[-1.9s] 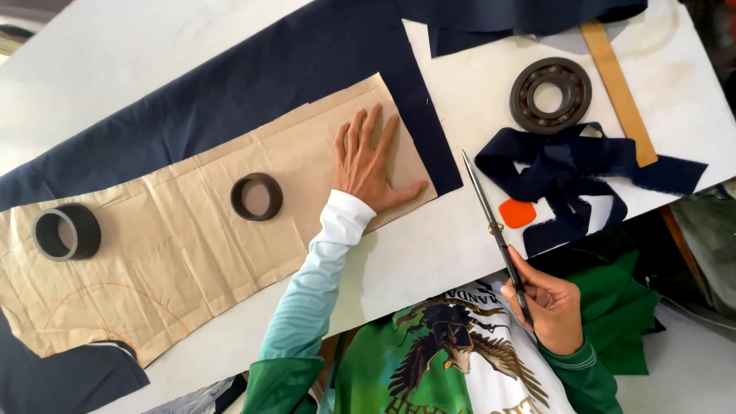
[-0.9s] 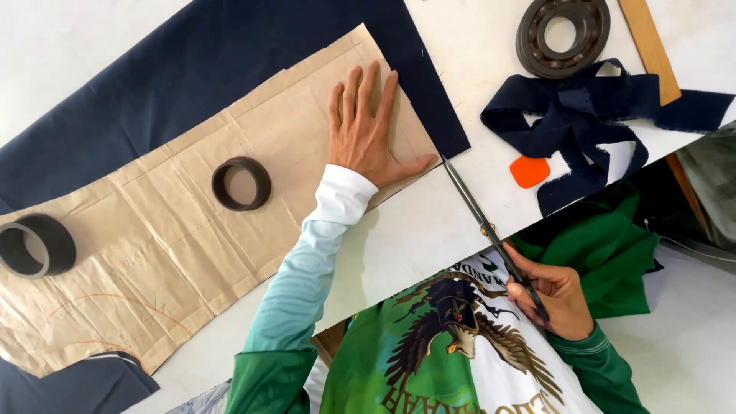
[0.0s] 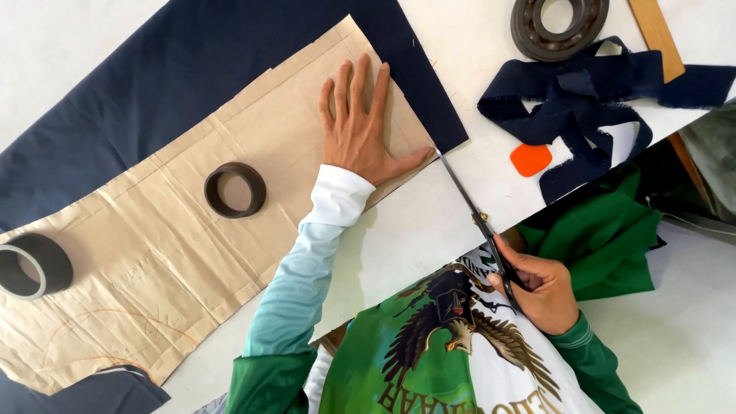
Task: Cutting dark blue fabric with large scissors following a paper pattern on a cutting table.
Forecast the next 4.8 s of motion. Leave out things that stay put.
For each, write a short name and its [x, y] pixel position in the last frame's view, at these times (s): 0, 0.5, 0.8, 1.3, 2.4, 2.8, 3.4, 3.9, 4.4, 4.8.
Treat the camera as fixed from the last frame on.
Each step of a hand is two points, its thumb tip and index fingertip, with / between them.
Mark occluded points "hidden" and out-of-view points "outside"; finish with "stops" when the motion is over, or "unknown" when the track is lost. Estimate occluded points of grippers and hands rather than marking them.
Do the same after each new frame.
large black-handled scissors: [480, 221] [479, 219] [481, 219] [478, 216] [471, 199] [466, 192] [465, 188] [461, 182] [461, 181] [454, 170]
left hand: [435, 148]/[388, 65] [435, 147]/[387, 64] [435, 147]/[387, 65] [437, 147]/[388, 64] [439, 149]/[388, 65] [438, 150]/[387, 66] [438, 150]/[387, 66] [438, 150]/[387, 66] [395, 111]/[382, 59] [404, 108]/[366, 45]
right hand: [489, 279]/[497, 237] [488, 276]/[497, 233] [490, 277]/[497, 234] [488, 275]/[498, 233] [481, 260]/[488, 214] [476, 252]/[485, 206] [475, 247]/[483, 203] [472, 245]/[479, 199] [476, 244]/[481, 196] [465, 235]/[473, 186]

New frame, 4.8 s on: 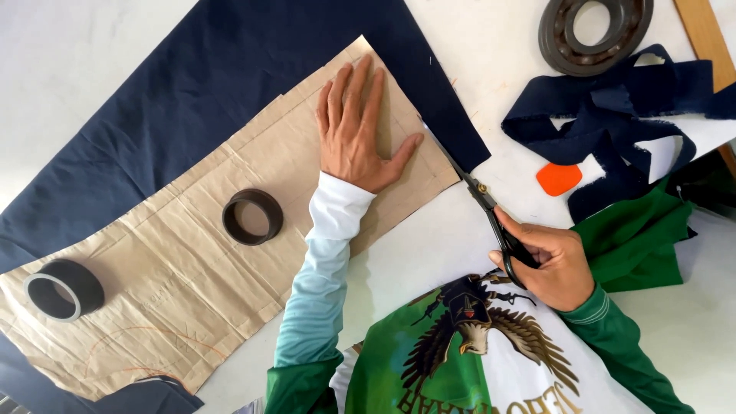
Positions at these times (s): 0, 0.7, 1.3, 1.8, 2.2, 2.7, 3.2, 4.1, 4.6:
large black-handled scissors: [477, 191] [473, 190] [468, 187] [465, 182] [464, 181] [458, 173] [457, 172] [454, 167] [449, 157]
right hand: [489, 259]/[498, 209] [483, 256]/[492, 209] [476, 250]/[483, 204] [471, 241]/[481, 197] [471, 244]/[480, 197] [465, 230]/[468, 189] [465, 229]/[469, 186] [461, 227]/[465, 182] [460, 215]/[459, 177]

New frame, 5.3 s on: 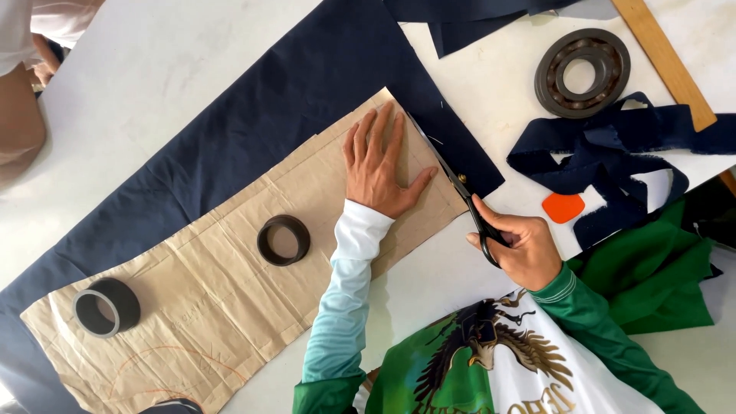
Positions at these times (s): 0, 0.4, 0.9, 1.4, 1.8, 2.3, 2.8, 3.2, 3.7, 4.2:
large black-handled scissors: [460, 186] [461, 186] [459, 183] [457, 176] [454, 174] [454, 174] [449, 169] [448, 168] [448, 167] [446, 163]
left hand: [437, 170]/[404, 114] [437, 169]/[396, 101] [443, 172]/[395, 102] [442, 170]/[395, 104] [442, 169]/[395, 104] [441, 167]/[393, 101] [441, 169]/[380, 96] stops
right hand: [472, 238]/[472, 201] [471, 238]/[473, 200] [470, 236]/[472, 200] [467, 229]/[472, 190] [468, 229]/[469, 190] [464, 230]/[467, 187] [459, 223]/[463, 181] [457, 223]/[460, 180] [457, 224]/[460, 181] [455, 218]/[460, 176]

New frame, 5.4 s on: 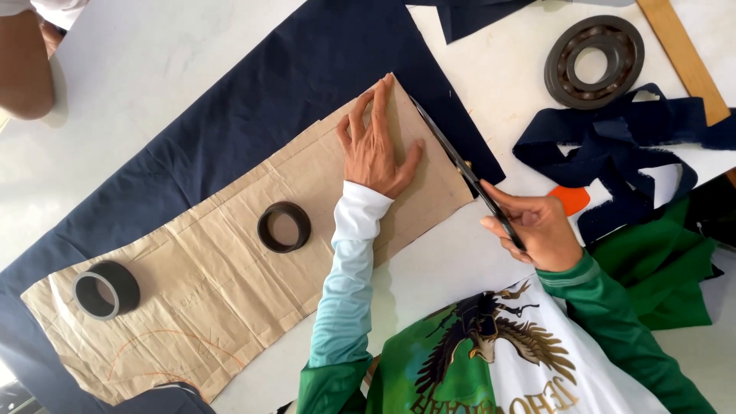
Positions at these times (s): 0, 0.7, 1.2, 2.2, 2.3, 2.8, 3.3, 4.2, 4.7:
large black-handled scissors: [466, 170] [452, 147] [446, 146] [519, 192] [541, 202] [585, 66] outside outside outside
left hand: [420, 144]/[387, 80] [411, 133]/[383, 84] [412, 132]/[380, 84] [422, 142]/[386, 85] [425, 143]/[387, 86] [440, 146]/[423, 97] [444, 149]/[422, 98] [442, 144]/[421, 98] [440, 143]/[420, 96]
right hand: [486, 227]/[482, 181] [476, 195]/[470, 159] [462, 200]/[461, 158] [559, 258]/[544, 204] [590, 260]/[569, 210] [670, 93]/[623, 58] outside outside outside

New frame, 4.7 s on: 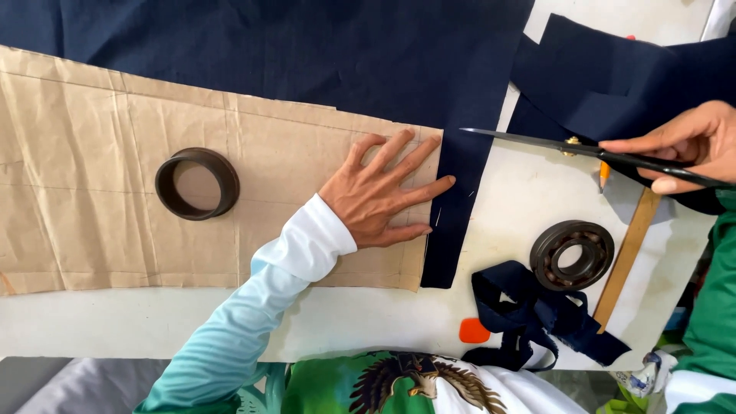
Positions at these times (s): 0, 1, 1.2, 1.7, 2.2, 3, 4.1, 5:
large black-handled scissors: [577, 148] [578, 155] [580, 157] [585, 158] [572, 154] [561, 153] [578, 227] [630, 346]
short dark blue fabric offcut strip: [455, 210] [455, 210] [455, 210] [455, 210] [455, 210] [455, 210] [449, 223] [618, 206]
left hand: [432, 229]/[453, 177] [430, 232]/[452, 178] [431, 232]/[452, 178] [432, 231]/[451, 178] [433, 231]/[452, 178] [432, 230]/[452, 177] [453, 278]/[473, 200] [497, 197]/[500, 180]
right hand: [646, 192]/[607, 147] [646, 199]/[606, 149] [652, 200]/[607, 151] [657, 198]/[613, 153] [644, 195]/[600, 146] [630, 195]/[589, 148] [588, 298]/[597, 246] outside/[638, 370]

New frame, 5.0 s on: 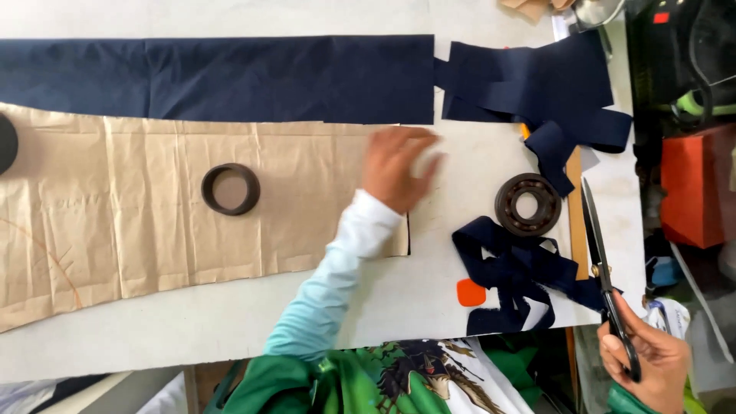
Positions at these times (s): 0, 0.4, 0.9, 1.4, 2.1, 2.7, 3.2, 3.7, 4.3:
large black-handled scissors: [603, 270] [529, 190] [506, 156] [496, 144] [496, 141] [494, 135] [492, 136] [493, 135] [486, 137]
left hand: [444, 155]/[440, 139] [396, 173]/[390, 142] [399, 178]/[389, 140] [399, 180]/[389, 138] [398, 178]/[389, 138] [398, 180]/[388, 139] stops
right hand: [603, 343]/[618, 291] [554, 242]/[548, 197] [560, 180]/[530, 154] [548, 160]/[518, 142] [554, 158]/[521, 134] [549, 153]/[516, 126] [548, 155]/[513, 128] [547, 152]/[514, 126] [543, 153]/[509, 130]

